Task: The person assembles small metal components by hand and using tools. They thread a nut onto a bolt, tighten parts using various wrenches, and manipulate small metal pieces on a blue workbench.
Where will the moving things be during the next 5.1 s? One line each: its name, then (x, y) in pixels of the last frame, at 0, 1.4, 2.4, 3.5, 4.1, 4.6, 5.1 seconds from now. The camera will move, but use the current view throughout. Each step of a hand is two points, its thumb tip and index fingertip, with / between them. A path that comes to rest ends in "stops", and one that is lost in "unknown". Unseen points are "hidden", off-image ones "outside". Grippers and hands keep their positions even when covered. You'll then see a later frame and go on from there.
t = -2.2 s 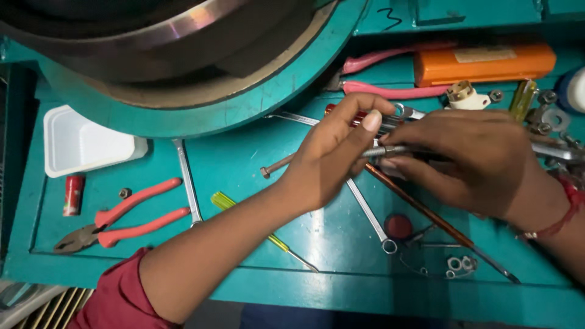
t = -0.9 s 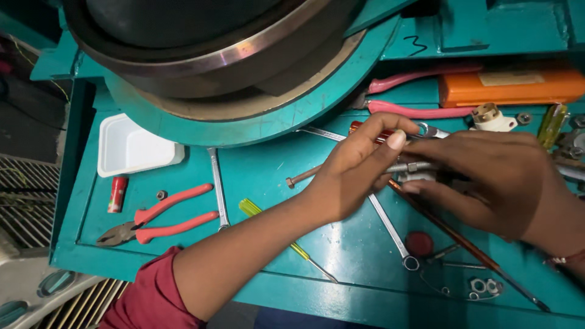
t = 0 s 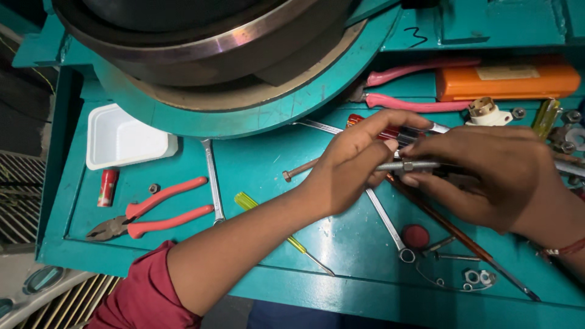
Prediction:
long silver bolt: (407, 166) (440, 148) (449, 154) (441, 153) stops
metal hex nut: (408, 166) (449, 146) (456, 152) (450, 151) (450, 148) (448, 151) (445, 151)
left hand: (391, 145)/(425, 124) (391, 147)/(399, 169) (401, 158)/(409, 175) (401, 159)/(407, 176) (396, 154)/(404, 174) (392, 151)/(400, 174) (392, 150)/(398, 175)
right hand: (413, 185)/(413, 151) (450, 159)/(439, 120) (456, 158)/(443, 125) (453, 146)/(440, 143) (456, 147)/(435, 135) (450, 154)/(435, 135) (449, 156)/(436, 140)

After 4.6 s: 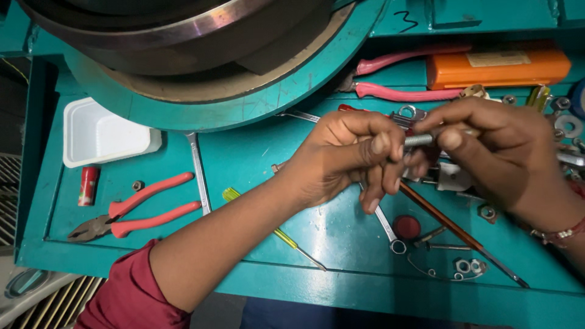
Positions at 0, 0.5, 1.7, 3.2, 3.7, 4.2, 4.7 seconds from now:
left hand: (379, 136)/(389, 160) (379, 136)/(386, 161) (381, 140)/(387, 164) (382, 147)/(388, 167) (384, 150)/(390, 169) (387, 150)/(392, 172) (390, 151)/(394, 171)
right hand: (438, 140)/(423, 122) (437, 142)/(424, 127) (437, 136)/(426, 127) (430, 151)/(421, 130) (432, 151)/(432, 133) (445, 152)/(433, 123) (449, 151)/(434, 119)

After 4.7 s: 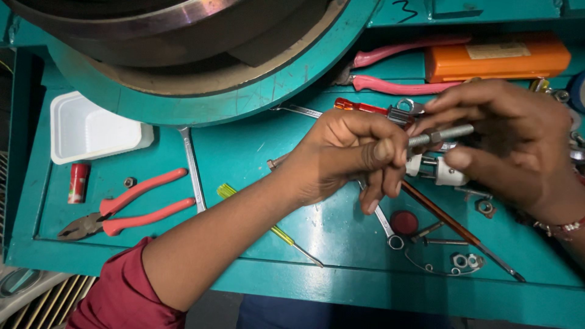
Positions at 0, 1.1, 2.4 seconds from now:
right hand: (448, 145)/(434, 112) (436, 145)/(429, 118) (426, 147)/(429, 131)

